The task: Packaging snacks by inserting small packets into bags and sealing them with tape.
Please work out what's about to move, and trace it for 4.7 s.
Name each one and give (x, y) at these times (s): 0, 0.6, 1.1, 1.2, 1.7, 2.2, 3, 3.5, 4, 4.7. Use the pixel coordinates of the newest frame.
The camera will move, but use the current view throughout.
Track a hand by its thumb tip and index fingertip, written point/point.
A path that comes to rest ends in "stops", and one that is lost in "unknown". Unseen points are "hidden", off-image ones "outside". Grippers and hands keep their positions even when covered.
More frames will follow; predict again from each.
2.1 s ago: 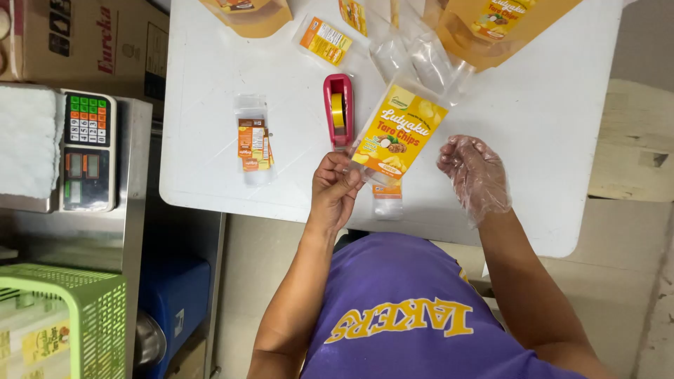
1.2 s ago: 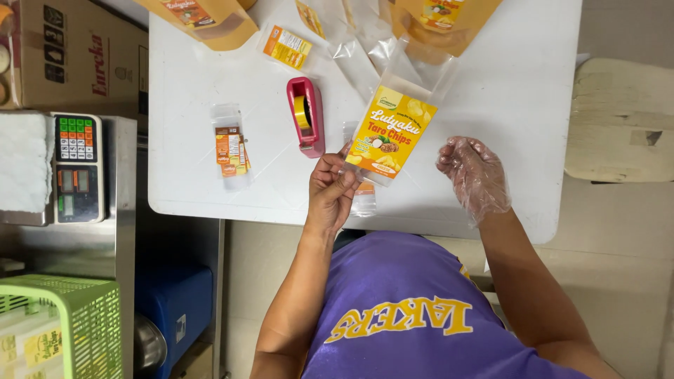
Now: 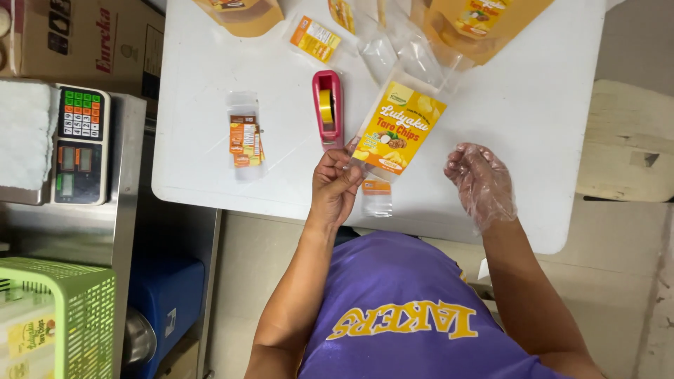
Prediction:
clear taro chips bag with yellow label: (404, 120) (372, 133) (361, 171) (359, 170) (410, 197) (444, 191) (464, 187) (471, 210) (473, 213) (470, 201)
left hand: (359, 168)/(346, 161) (318, 167)/(305, 156) (308, 181)/(295, 167) (304, 177)/(294, 161) (356, 155)/(371, 131) (399, 149)/(401, 125) (320, 134)/(318, 128) (332, 146)/(331, 143) (332, 147)/(332, 154) (323, 162)/(324, 162)
right hand: (466, 147)/(460, 148) (447, 146)/(441, 140) (412, 168)/(408, 154) (432, 158)/(427, 155) (388, 180)/(373, 166) (419, 149)/(406, 153) (428, 154)/(419, 152) (443, 183)/(443, 175) (442, 182)/(441, 174) (427, 171)/(424, 162)

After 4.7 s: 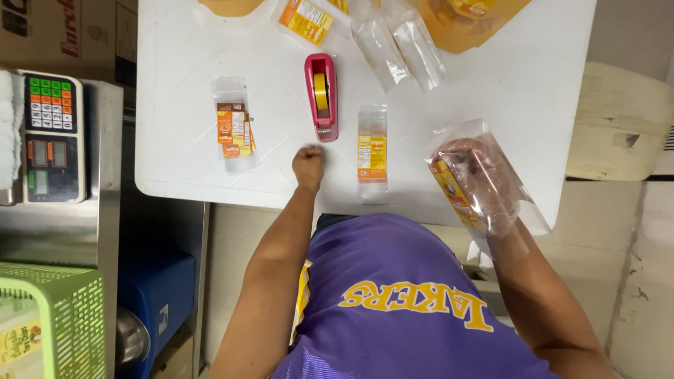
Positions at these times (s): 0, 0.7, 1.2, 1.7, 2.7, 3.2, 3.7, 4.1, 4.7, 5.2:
clear taro chips bag with yellow label: (481, 187) (535, 222) (541, 211) (491, 188) outside outside stops
clear taro chips bag with yellow label: hidden hidden hidden hidden (376, 143) (374, 149) (420, 138) (442, 154) (457, 98) (472, 93)
left hand: (318, 149)/(320, 150) (436, 168)/(419, 181) (465, 168)/(434, 177) (436, 162)/(419, 176) (308, 21)/(313, 33) (375, 168)/(353, 153) (410, 153)/(405, 150) (430, 119)/(437, 118) (466, 144)/(466, 141) (479, 161)/(468, 127)
right hand: (438, 158)/(435, 148) (440, 192)/(444, 183) (441, 199)/(443, 189) (426, 189)/(426, 177) (440, 180)/(437, 176) (452, 189)/(450, 185) (445, 165)/(451, 150) (444, 148)/(445, 145) (486, 142)/(469, 133) (447, 153)/(449, 134)

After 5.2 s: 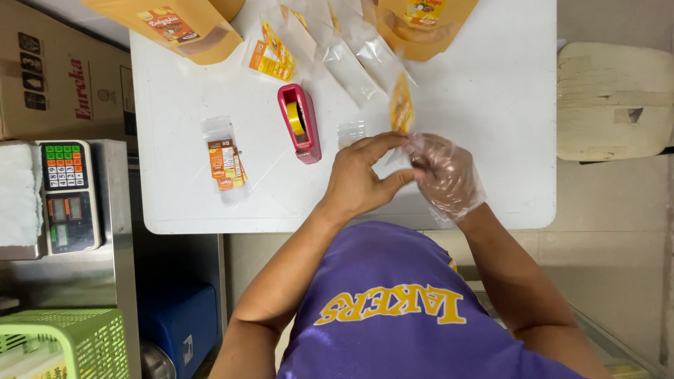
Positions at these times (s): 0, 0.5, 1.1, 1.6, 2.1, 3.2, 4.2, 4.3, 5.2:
clear taro chips bag with yellow label: (400, 111) (384, 121) (402, 136) (452, 135) (439, 167) (454, 179) (450, 176) (439, 177) (438, 202)
left hand: (423, 172)/(407, 141) (373, 136)/(372, 140) (432, 183)/(427, 179) (451, 241)/(453, 207) (443, 182)/(410, 141) (403, 132)/(409, 130) (393, 145)/(409, 135) (377, 147)/(387, 130) (308, 162)/(309, 156)
right hand: (401, 166)/(405, 146) (420, 145)/(416, 141) (406, 129)/(409, 113) (418, 98)/(444, 70) (391, 131)/(413, 115) (431, 145)/(424, 133) (398, 161)/(395, 155) (393, 150)/(388, 143) (409, 180)/(401, 178)

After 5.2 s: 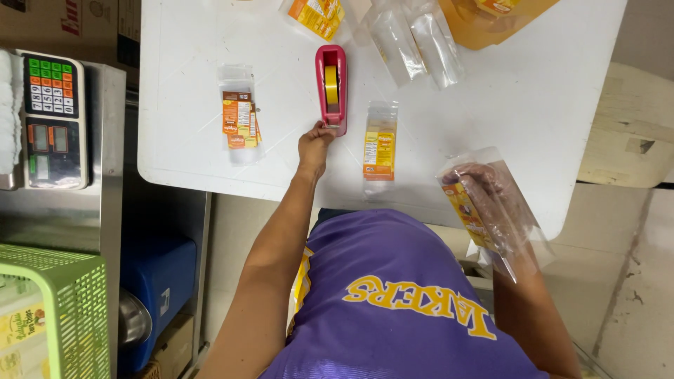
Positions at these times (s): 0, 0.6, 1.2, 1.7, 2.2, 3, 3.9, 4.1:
clear taro chips bag with yellow label: (493, 208) (490, 209) (497, 208) (513, 213) (521, 219) (483, 178) (442, 26) (437, 31)
left hand: (334, 134)/(335, 128) (343, 135)/(340, 135) (338, 147)/(340, 145) (442, 183)/(435, 190) (472, 193)/(452, 199) (453, 165)/(453, 148) (353, 142)/(348, 139) (371, 163)/(357, 153)
right hand: (461, 179)/(451, 175) (461, 179)/(455, 176) (449, 193)/(495, 168) (453, 218)/(453, 215) (531, 209)/(535, 221) (465, 165)/(447, 165) (473, 48)/(471, 46) (449, 34)/(456, 40)

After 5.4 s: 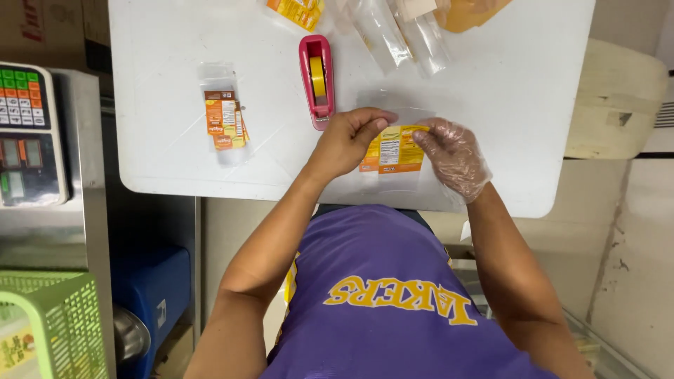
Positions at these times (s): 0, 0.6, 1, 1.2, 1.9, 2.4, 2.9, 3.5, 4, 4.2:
clear taro chips bag with yellow label: (401, 148) (449, 133) (431, 138) (431, 149) (444, 148) (448, 156) (497, 132) (511, 168) (522, 184) (529, 179)
left hand: (385, 120)/(396, 116) (463, 158)/(459, 157) (502, 197)/(481, 167) (467, 177)/(465, 174) (451, 174)/(443, 174) (501, 185)/(491, 178) (567, 238)/(541, 201) (548, 184)/(496, 153) (495, 140)/(506, 137) (509, 144)/(518, 137)
right hand: (409, 134)/(407, 128) (469, 154)/(461, 149) (472, 160)/(468, 160) (474, 166)/(479, 168) (477, 168)/(478, 168) (464, 183)/(452, 163) (512, 106)/(509, 86) (491, 152)/(493, 126) (503, 161)/(507, 146) (515, 168)/(514, 155)

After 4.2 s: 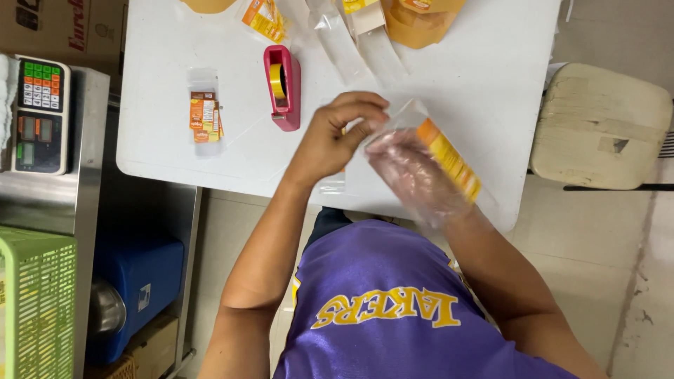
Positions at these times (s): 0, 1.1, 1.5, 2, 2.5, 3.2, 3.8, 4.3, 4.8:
clear taro chips bag with yellow label: (423, 165) (432, 162) (403, 151) (390, 162) (379, 159) (369, 153) (393, 170) (441, 193) (426, 193)
left hand: (379, 122)/(387, 116) (384, 117)/(392, 109) (350, 129)/(360, 121) (282, 115)/(284, 114) (285, 130)/(288, 127) (289, 135)/(291, 136) (322, 135)/(318, 146) (369, 158)/(356, 164) (375, 168)/(384, 156)
right hand: (395, 149)/(395, 136) (395, 139)/(391, 134) (360, 143)/(360, 139) (352, 141)/(349, 144) (342, 143)/(341, 146) (329, 134)/(330, 139) (328, 171)/(341, 176) (424, 154)/(437, 160) (381, 194)/(384, 196)

